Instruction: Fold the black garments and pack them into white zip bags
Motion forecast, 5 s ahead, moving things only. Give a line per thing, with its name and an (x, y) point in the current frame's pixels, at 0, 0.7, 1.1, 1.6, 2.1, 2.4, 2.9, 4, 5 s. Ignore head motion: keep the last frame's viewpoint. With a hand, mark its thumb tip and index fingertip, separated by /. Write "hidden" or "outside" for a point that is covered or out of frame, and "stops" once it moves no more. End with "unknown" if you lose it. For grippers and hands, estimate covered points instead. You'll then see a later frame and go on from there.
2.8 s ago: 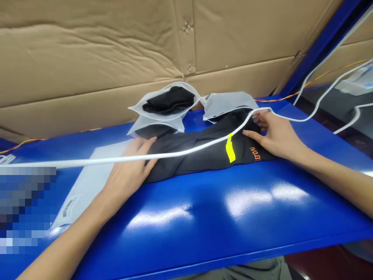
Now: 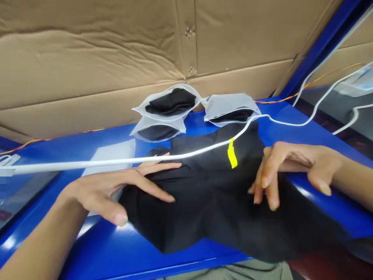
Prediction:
black garment with orange logo: (213, 194) (214, 187) (214, 188) (213, 187) (214, 188) (214, 188) (213, 186) (216, 190) (216, 190)
left hand: (139, 221)/(169, 200) (187, 207)/(195, 164) (186, 206)/(194, 164) unknown
right hand: (325, 200)/(258, 188) (235, 186)/(216, 154) (231, 175)/(216, 153) (231, 176)/(216, 159) (230, 177)/(216, 148) (231, 176)/(217, 147) (231, 173)/(217, 148) stops

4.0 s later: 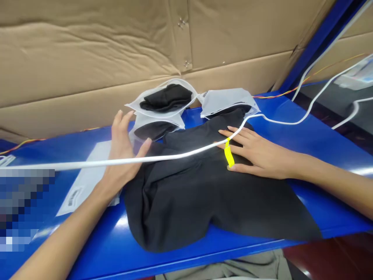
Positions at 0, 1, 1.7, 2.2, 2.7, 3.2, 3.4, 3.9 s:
black garment with white logo: (167, 98) (167, 105) (179, 142) (191, 162) (198, 182) (201, 179) (202, 181) (206, 182)
white zip bag with printed logo: (164, 98) (163, 103) (176, 127) (188, 149) (194, 161) (196, 171) (197, 174) (201, 175)
left hand: (152, 138)/(137, 113) (154, 133)/(145, 111) (158, 142)/(151, 141) (175, 170)/(157, 179) (189, 197)/(181, 209) (184, 182)/(205, 170) (187, 188)/(205, 174) (189, 182)/(207, 169)
right hand: (228, 169)/(214, 146) (227, 169)/(214, 146) (227, 169)/(215, 147) (234, 159)/(235, 160) (232, 194)/(214, 191) (221, 176)/(209, 169) (226, 174)/(209, 171) (223, 180)/(221, 183)

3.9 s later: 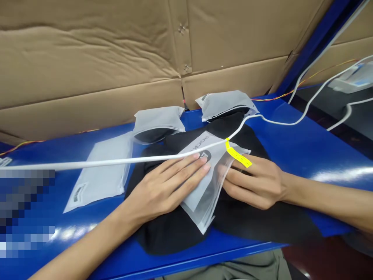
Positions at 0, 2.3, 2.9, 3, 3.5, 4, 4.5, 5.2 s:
black garment with white logo: (207, 183) (213, 178) (209, 173) (208, 173) (208, 167) (209, 168) (207, 163) (205, 165)
white zip bag with printed logo: (203, 176) (101, 156) (91, 173) stops
left hand: (190, 183)/(208, 170) (142, 160)/(143, 165) (194, 194)/(187, 147) (191, 182)/(189, 148) (192, 187)/(188, 144) (180, 159)/(175, 137) (164, 161)/(169, 134) (183, 171)/(176, 137)
right hand: (223, 181)/(221, 183) (242, 177)/(233, 183) (230, 183)/(217, 166) (228, 191)/(217, 169) (227, 173)/(215, 160) (231, 138)/(222, 133) (224, 151)/(225, 139) (218, 214)/(193, 193)

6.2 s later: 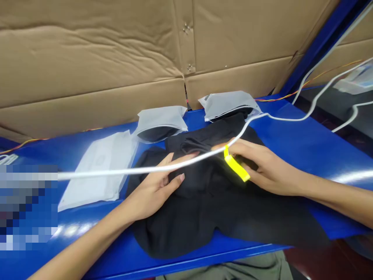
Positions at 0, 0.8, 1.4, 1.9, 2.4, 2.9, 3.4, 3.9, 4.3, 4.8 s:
black garment with white logo: (204, 162) (205, 163) (204, 157) (205, 154) (204, 153) (204, 156) (213, 185) (215, 191) stops
left hand: (186, 175)/(195, 157) (189, 171)/(191, 158) (157, 153)/(150, 144) (153, 150)/(154, 129) (151, 147)/(149, 138) (158, 163)/(154, 166) (122, 255)/(112, 246) (177, 185)/(190, 165) (177, 176)/(185, 154) (178, 170)/(180, 150)
right hand: (237, 164)/(213, 152) (228, 157)/(240, 153) (239, 137)/(240, 127) (253, 132)/(246, 110) (250, 123)/(246, 116) (242, 135)/(248, 125) (287, 186)/(282, 189) (240, 174)/(234, 168) (228, 171)/(219, 152) (230, 157)/(217, 140)

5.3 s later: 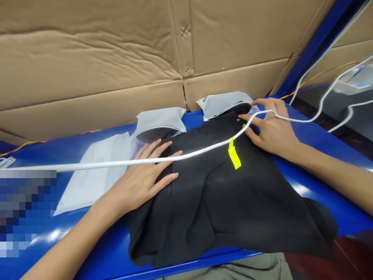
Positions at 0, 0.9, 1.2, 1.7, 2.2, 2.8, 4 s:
black garment with orange logo and mesh: (234, 109) (234, 109) (232, 112) (258, 87) (210, 148) (206, 153) (222, 162)
white zip bag with barcode label: (226, 103) (226, 106) (227, 106) (249, 85) (209, 142) (203, 148) (220, 160)
left hand: (176, 176)/(182, 153) (176, 175)/(181, 154) (177, 175)/(182, 153) (177, 176)/(181, 154) (177, 175)/(179, 155) (170, 163)/(167, 136) (173, 167)/(182, 165)
right hand: (243, 128)/(235, 119) (246, 118)/(257, 97) (248, 113)/(247, 98) (259, 110)/(259, 92) (236, 138)/(229, 117) (232, 156)/(225, 152) (237, 164)/(228, 169)

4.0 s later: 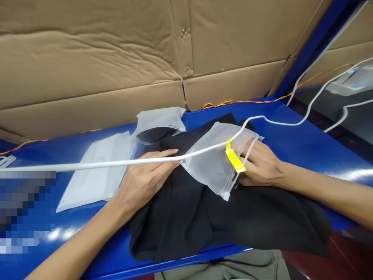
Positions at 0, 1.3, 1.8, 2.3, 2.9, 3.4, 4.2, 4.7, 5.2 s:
black garment with orange logo and mesh: (220, 159) (227, 181) (224, 177) (225, 178) (220, 170) (209, 176) (210, 165) (216, 157) (212, 156)
white zip bag with barcode label: (219, 158) (174, 183) (112, 165) (107, 157) (100, 155) (98, 170) stops
left hand: (173, 165)/(181, 164) (156, 158)/(142, 169) (99, 140)/(95, 154) (110, 137)/(93, 128) (138, 146)/(123, 135) (190, 192)/(186, 166) (180, 160)/(180, 146) (191, 175)/(184, 142) (187, 171)/(166, 128)
right hand: (235, 162)/(226, 167) (241, 181)/(241, 195) (250, 176)/(238, 179) (252, 189)/(235, 177) (235, 172)/(234, 181) (227, 165)/(212, 153) (227, 157)/(222, 145) (226, 139)/(221, 128) (234, 146)/(229, 141)

